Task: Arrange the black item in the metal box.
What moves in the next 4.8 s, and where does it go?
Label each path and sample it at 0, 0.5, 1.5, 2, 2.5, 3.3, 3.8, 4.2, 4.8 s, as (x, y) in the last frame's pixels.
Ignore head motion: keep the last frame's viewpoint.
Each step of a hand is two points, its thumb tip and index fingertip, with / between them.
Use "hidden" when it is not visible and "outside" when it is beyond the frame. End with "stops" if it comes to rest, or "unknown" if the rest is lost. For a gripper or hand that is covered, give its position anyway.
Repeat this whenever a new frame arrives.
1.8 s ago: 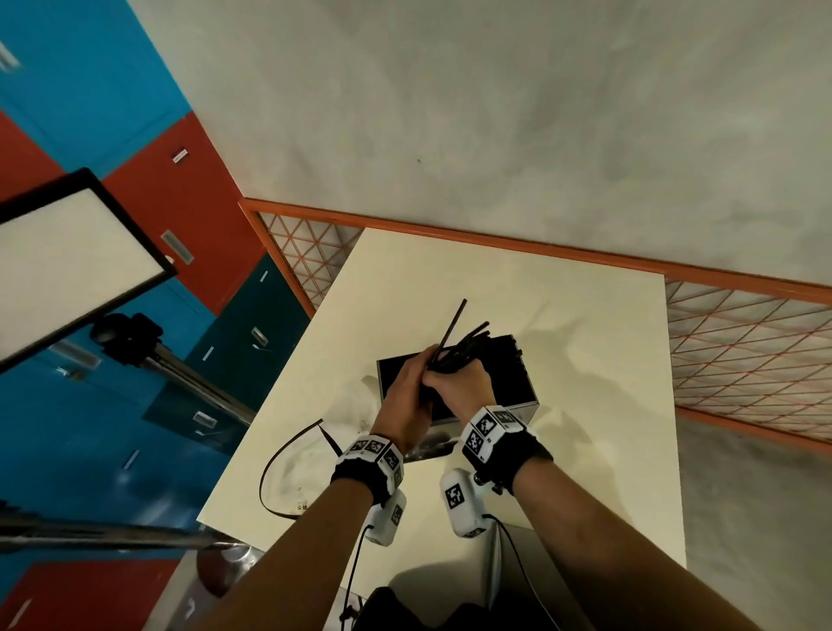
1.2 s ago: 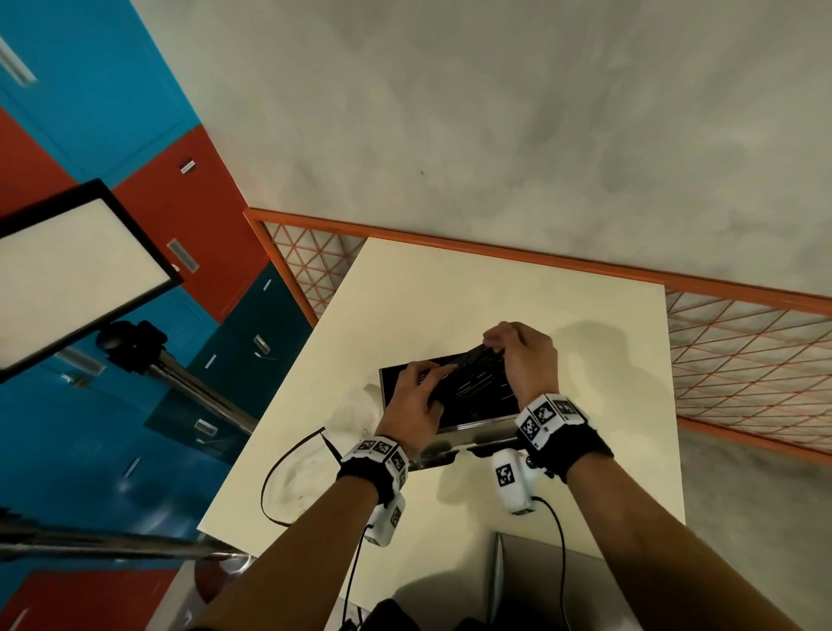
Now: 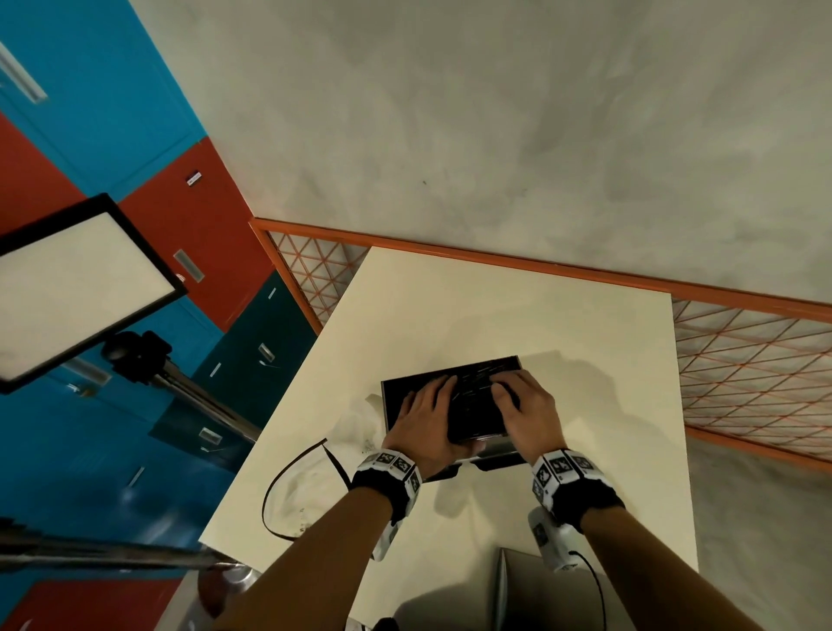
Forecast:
bundle of black straws: (472, 405) (468, 421) (469, 405) (470, 401) (468, 406) (471, 447) (462, 431) stops
rectangular metal box: (456, 415) (458, 424) (457, 418) (457, 417) (458, 414) (467, 438) (461, 428) stops
left hand: (483, 441)/(452, 376) (486, 461)/(468, 407) (444, 431)/(454, 381) (453, 427)/(458, 376) (483, 447)/(454, 378) (493, 494)/(464, 425) (485, 471)/(463, 415) (483, 467)/(463, 424) (483, 472)/(460, 428)
right hand: (499, 385)/(492, 381) (491, 375)/(495, 392) (501, 354)/(495, 345) (502, 361)/(497, 353) (488, 381)/(488, 389) (479, 486)/(473, 424) (459, 441)/(476, 416) (474, 403)/(483, 391) (465, 407)/(467, 401)

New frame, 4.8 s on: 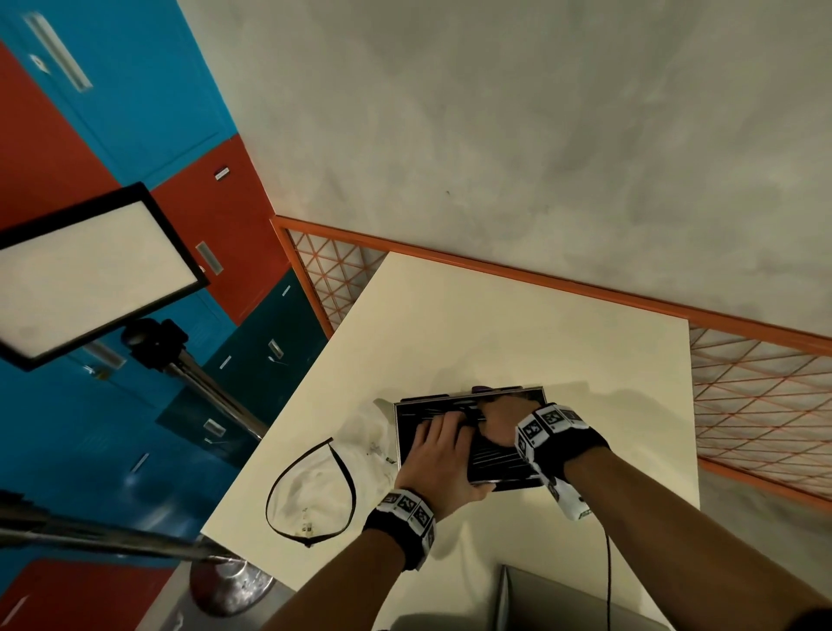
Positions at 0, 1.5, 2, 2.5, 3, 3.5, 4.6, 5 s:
bundle of black straws: (478, 446) (482, 430) (482, 451) (482, 458) (482, 456) (480, 453) (494, 440) (489, 413)
left hand: (492, 486)/(470, 439) (489, 472)/(476, 411) (490, 491)/(477, 440) (491, 496)/(476, 446) (491, 492)/(475, 440) (490, 489)/(477, 437) (496, 472)/(479, 423) (471, 449)/(473, 397)
right hand: (477, 418)/(479, 413) (491, 403)/(501, 418) (480, 415)/(477, 400) (480, 417)/(469, 405) (477, 418)/(469, 405) (477, 418)/(474, 411) (504, 384)/(496, 412) (542, 373)/(541, 358)

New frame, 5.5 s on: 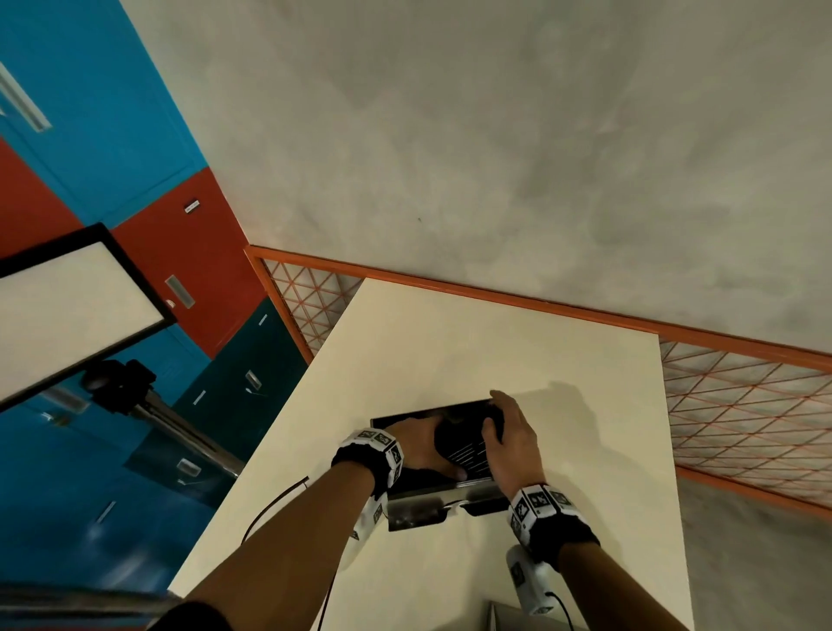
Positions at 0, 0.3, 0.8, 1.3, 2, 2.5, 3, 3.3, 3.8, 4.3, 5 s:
bundle of black straws: (460, 442) (453, 445) (450, 459) (450, 462) (454, 483) (453, 484) (454, 483) (459, 488) (454, 484) (452, 460) (452, 471)
rectangular metal box: (446, 462) (444, 462) (446, 463) (447, 462) (452, 470) (454, 471) (453, 471) (454, 477) (451, 472) (447, 462) (450, 463)
left hand: (466, 477)/(454, 426) (461, 470)/(456, 417) (468, 494)/(445, 430) (460, 506)/(448, 444) (466, 523)/(446, 463) (466, 520)/(445, 465) (469, 527)/(445, 458) (471, 529)/(446, 477) (467, 515)/(444, 452) (468, 498)/(439, 441) (466, 509)/(443, 460)
right hand: (491, 420)/(489, 393) (462, 425)/(464, 413) (470, 513)/(457, 448) (476, 510)/(452, 443) (468, 529)/(459, 461) (470, 518)/(456, 455) (465, 533)/(452, 457) (450, 459)/(462, 468) (446, 469)/(433, 455) (469, 503)/(449, 434) (466, 507)/(456, 454)

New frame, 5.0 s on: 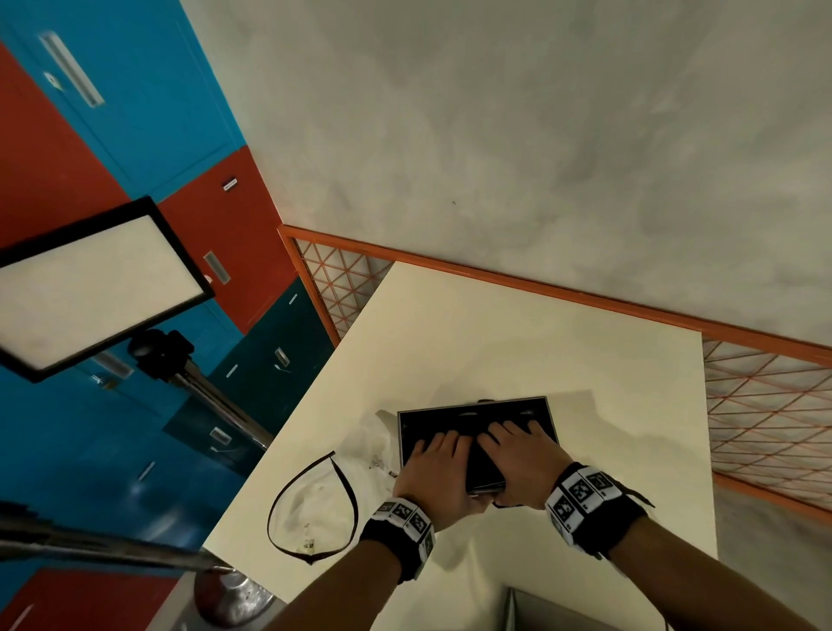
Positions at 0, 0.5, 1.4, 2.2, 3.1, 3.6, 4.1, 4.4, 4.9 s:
rectangular metal box: (477, 449) (480, 460) (481, 466) (481, 464) stops
left hand: (491, 495)/(470, 445) (493, 513)/(472, 466) (493, 519)/(473, 477) (491, 522)/(472, 476) (485, 511)/(473, 468) (485, 506)/(471, 453) (478, 502)/(467, 456) (481, 504)/(470, 468) (481, 507)/(470, 467)
right hand: (491, 493)/(483, 440) (506, 512)/(488, 452) (503, 517)/(490, 466) (488, 519)/(488, 466) (487, 513)/(488, 461) (488, 504)/(487, 451) (501, 497)/(487, 449) (500, 504)/(489, 459) (477, 505)/(484, 456)

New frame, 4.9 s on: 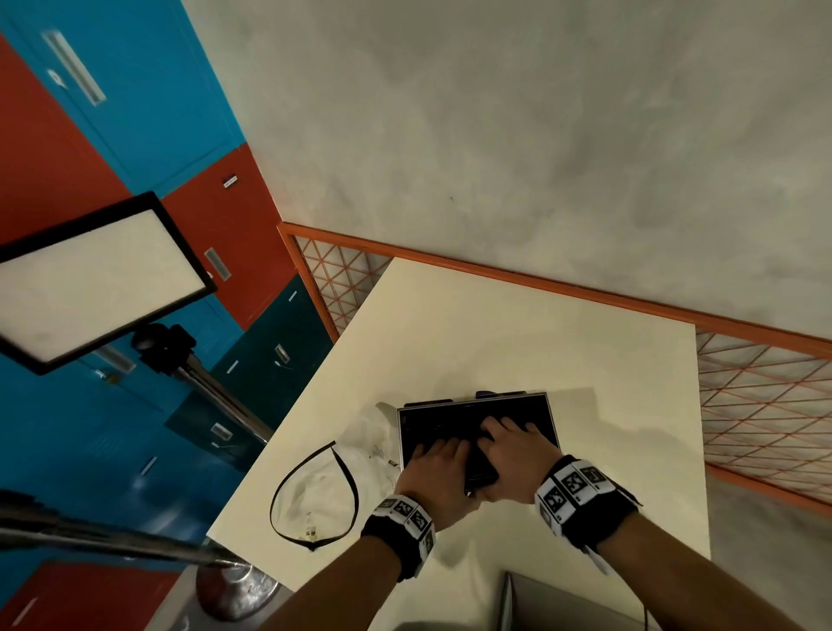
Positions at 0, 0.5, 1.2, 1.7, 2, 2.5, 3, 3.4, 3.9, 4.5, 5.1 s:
bundle of black straws: (474, 449) (479, 452) (481, 456) (482, 446) (482, 445) (484, 445) (490, 423) (486, 419) (480, 419) (469, 420) (476, 428)
left hand: (479, 492)/(469, 454) (478, 501)/(470, 467) (480, 495)/(471, 461) (479, 485)/(471, 434) (496, 489)/(471, 425) (495, 484)/(476, 432) (496, 469)/(481, 418) (486, 447)/(481, 409) (457, 434)/(468, 391) (448, 422)/(455, 396) (463, 486)/(459, 474)
right hand: (475, 490)/(482, 443) (486, 437)/(507, 441) (485, 444)/(493, 443) (500, 435)/(492, 429) (495, 434)/(487, 430) (499, 429)/(481, 426) (508, 377)/(517, 402) (511, 383)/(505, 390) (511, 394)/(506, 388) (491, 417)/(484, 400) (490, 492)/(479, 468)

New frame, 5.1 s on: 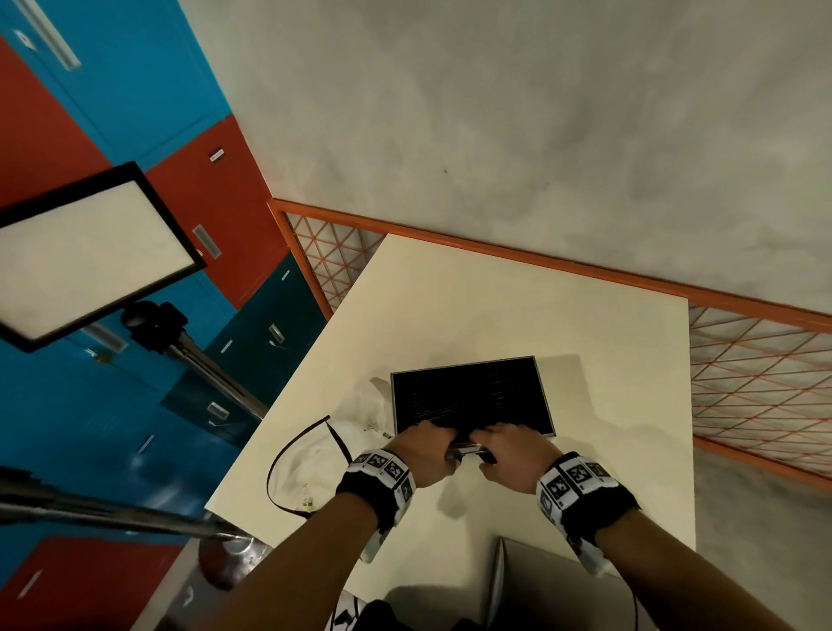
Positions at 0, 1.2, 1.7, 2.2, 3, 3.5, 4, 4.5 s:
bundle of black straws: (469, 401) (470, 405) (467, 393) (467, 395) (465, 394) (463, 396) (473, 404) (488, 389)
left hand: (456, 456)/(452, 445) (459, 456)/(453, 432) (452, 441)/(452, 427) (459, 450)/(452, 428) (453, 448)/(455, 426) (459, 447)/(457, 416) (481, 435)/(476, 416) (479, 411)/(473, 390)
right hand: (482, 462)/(472, 439) (489, 460)/(471, 447) (488, 443)/(487, 412) (488, 446)/(500, 438) (479, 450)/(489, 434) (494, 449)/(488, 425) (482, 413)/(485, 413) (520, 336)/(508, 361)

